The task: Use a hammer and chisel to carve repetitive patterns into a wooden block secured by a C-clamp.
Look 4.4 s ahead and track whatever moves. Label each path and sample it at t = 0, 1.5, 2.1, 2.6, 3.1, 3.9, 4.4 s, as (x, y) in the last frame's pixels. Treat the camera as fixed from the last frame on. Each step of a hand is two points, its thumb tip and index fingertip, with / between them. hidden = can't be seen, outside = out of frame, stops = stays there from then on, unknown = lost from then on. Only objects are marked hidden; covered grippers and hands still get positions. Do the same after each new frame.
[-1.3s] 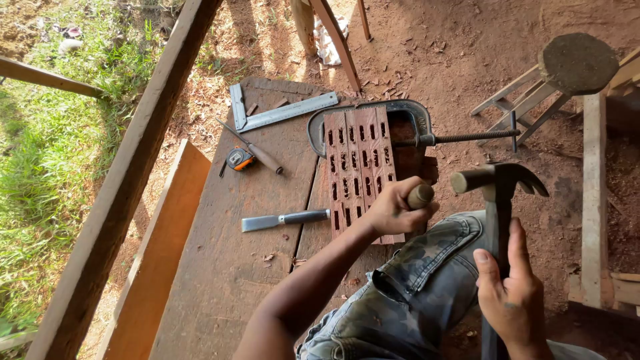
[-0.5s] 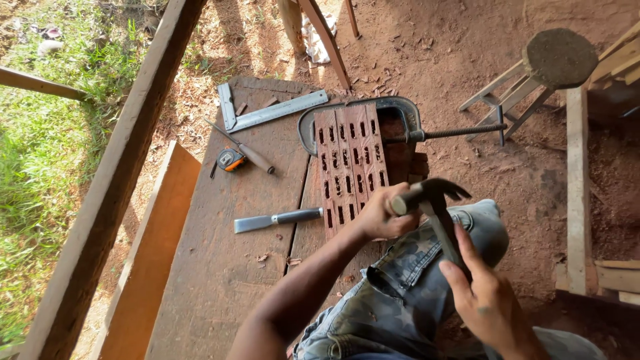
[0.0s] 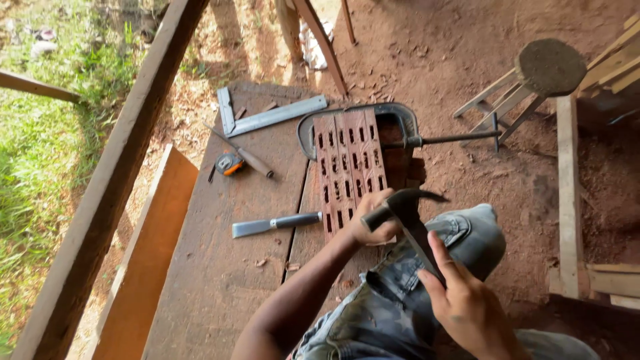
claw hammer with dark handle: (415, 230) (465, 216) (462, 218) (464, 219) (465, 214) (401, 231) (464, 200)
chisel with round wooden handle: hidden (351, 196) (349, 197) (341, 206) (349, 216) (370, 243) (384, 260)
left hand: (405, 218)/(398, 214) (375, 193)/(371, 197) (371, 189)/(365, 197) (350, 193)/(349, 198) (371, 206)/(364, 212) (400, 211)/(394, 206) (412, 252)/(397, 252)
right hand: (426, 276)/(438, 233) (456, 260)/(479, 224) (453, 263)/(477, 227) (456, 262)/(480, 227) (457, 266)/(482, 220) (420, 275)/(424, 227) (458, 243)/(477, 206)

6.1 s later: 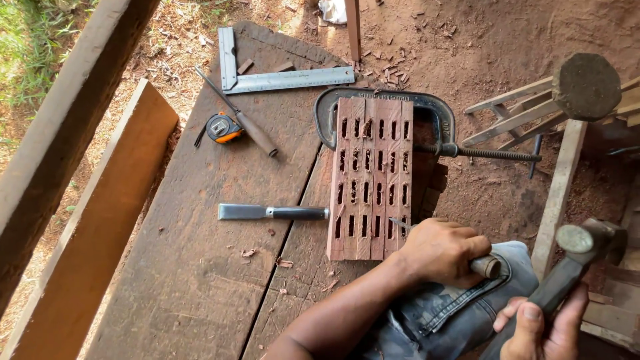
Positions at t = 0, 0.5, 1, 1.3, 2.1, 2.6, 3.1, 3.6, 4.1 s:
claw hammer with dark handle: (560, 280) (522, 284) (493, 286) (506, 298) (511, 300) (501, 291) (447, 269) (508, 268) (514, 272)
chisel with round wooden handle: (470, 260) (459, 259) (449, 259) (411, 293) (423, 199) (397, 193) (400, 202) (402, 209) (392, 164)
left hand: (480, 269)/(473, 253) (470, 269)/(466, 250) (460, 257)/(448, 250) (432, 302)/(423, 291) (434, 147)/(437, 163) (426, 195)/(412, 202) (433, 231)/(420, 229) (430, 211)/(411, 216) (412, 158)/(407, 153)

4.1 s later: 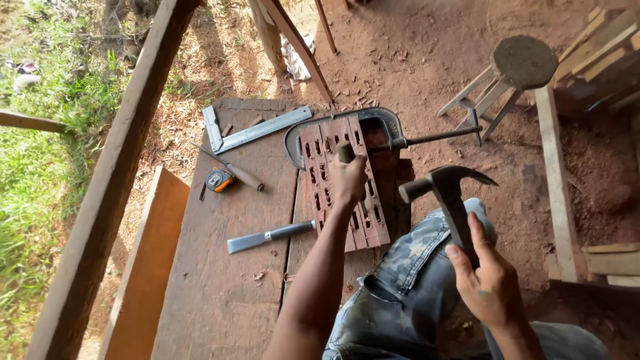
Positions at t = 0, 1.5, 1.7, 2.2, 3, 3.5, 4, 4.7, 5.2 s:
claw hammer with dark handle: (454, 213) (458, 213) (460, 210) (456, 197) (371, 144) (440, 198) (479, 205) (473, 212) (381, 226)
chisel with round wooden handle: (349, 163) (365, 169) (359, 161) (354, 159) (356, 164) (359, 177) (349, 190) (351, 202) (354, 206)
left hand: (363, 153)/(359, 151) (380, 163)/(375, 163) (372, 155)/(363, 145) (368, 154)/(359, 147) (376, 159)/(366, 154) (355, 132)/(362, 156) (364, 189)/(361, 189) (373, 201)/(365, 207) (389, 215)/(389, 194)
right hand: (452, 249)/(471, 211) (454, 250)/(475, 217) (456, 248)/(477, 213) (443, 228)/(453, 201) (391, 153)/(374, 130) (441, 231)/(446, 188) (460, 225)/(465, 204) (457, 227)/(462, 204) (402, 272)/(399, 227)

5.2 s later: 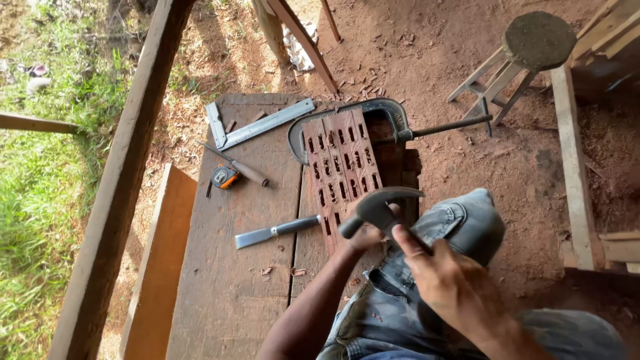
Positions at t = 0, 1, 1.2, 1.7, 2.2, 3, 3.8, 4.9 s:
claw hammer with dark handle: (388, 224) (491, 220) (486, 217) (490, 219) (445, 263) (466, 242) (471, 245) (468, 248)
chisel with round wooden handle: (361, 203) (367, 213) (343, 166) (363, 186) (392, 226) (393, 257) (351, 178) (365, 156)
left hand: (397, 211)/(397, 190) (382, 189)/(373, 190) (358, 170)/(350, 145) (386, 184)/(377, 180) (406, 215)/(397, 214) (417, 251)/(401, 252) (373, 165)/(361, 167) (368, 153)/(372, 152)
right hand: (410, 270)/(406, 225) (481, 256)/(505, 218) (475, 258)/(499, 221) (476, 256)/(503, 220) (457, 303)/(465, 289) (459, 275)/(479, 243) (460, 279)/(484, 249) (457, 279)/(481, 249)

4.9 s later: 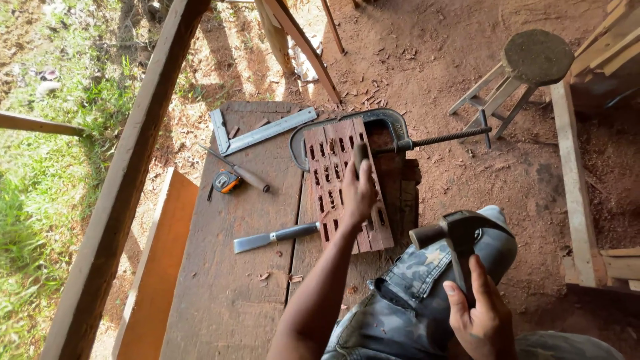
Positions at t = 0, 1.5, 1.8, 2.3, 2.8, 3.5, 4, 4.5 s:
claw hammer with dark handle: (461, 260) (461, 262) (464, 259) (460, 267) (462, 267) (386, 240) (408, 227) (477, 237)
chisel with round wooden handle: (362, 165) (361, 162) (363, 160) (357, 181) (344, 192) (356, 177) (363, 168) (382, 277)
left hand: (364, 162)/(369, 161) (375, 160)/(370, 155) (373, 158)/(365, 146) (371, 160)/(367, 162) (365, 191)/(359, 193) (383, 229)/(370, 229) (384, 178)/(378, 182) (406, 267)/(392, 268)
right hand: (449, 291)/(474, 261) (447, 290)/(473, 265) (449, 289)/(474, 263) (446, 295)/(472, 267) (447, 295)/(472, 271) (404, 287)/(400, 242) (416, 272)/(421, 231) (469, 277)/(490, 242)

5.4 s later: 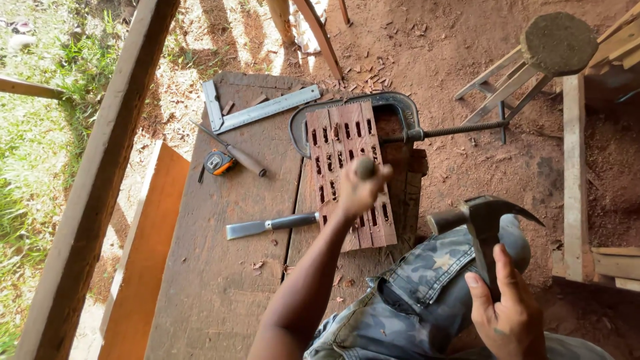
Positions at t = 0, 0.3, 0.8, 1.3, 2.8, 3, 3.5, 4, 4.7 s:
claw hammer with dark handle: (485, 243) (478, 238) (465, 108) (384, 107) (378, 151) (425, 172) (504, 220) (508, 225) (392, 227)
chisel with round wooden handle: (366, 172) (366, 162) (371, 159) (371, 156) (360, 173) (365, 175) (359, 177) (359, 182) hidden
left hand: (388, 168)/(376, 171) (382, 150)/(374, 151) (388, 157)/(384, 146) (383, 159)/(381, 144) (379, 171)/(375, 175) (374, 175)/(374, 178) (344, 131)/(360, 151) (370, 185)/(370, 191) (393, 225)/(382, 220)
right hand: (472, 280)/(499, 249) (471, 275)/(497, 241) (467, 149)/(472, 112) (405, 132)/(386, 90) (410, 171)/(391, 128) (439, 210)/(429, 155) (484, 241)/(514, 200) (486, 244)/(519, 204) (425, 278)/(429, 241)

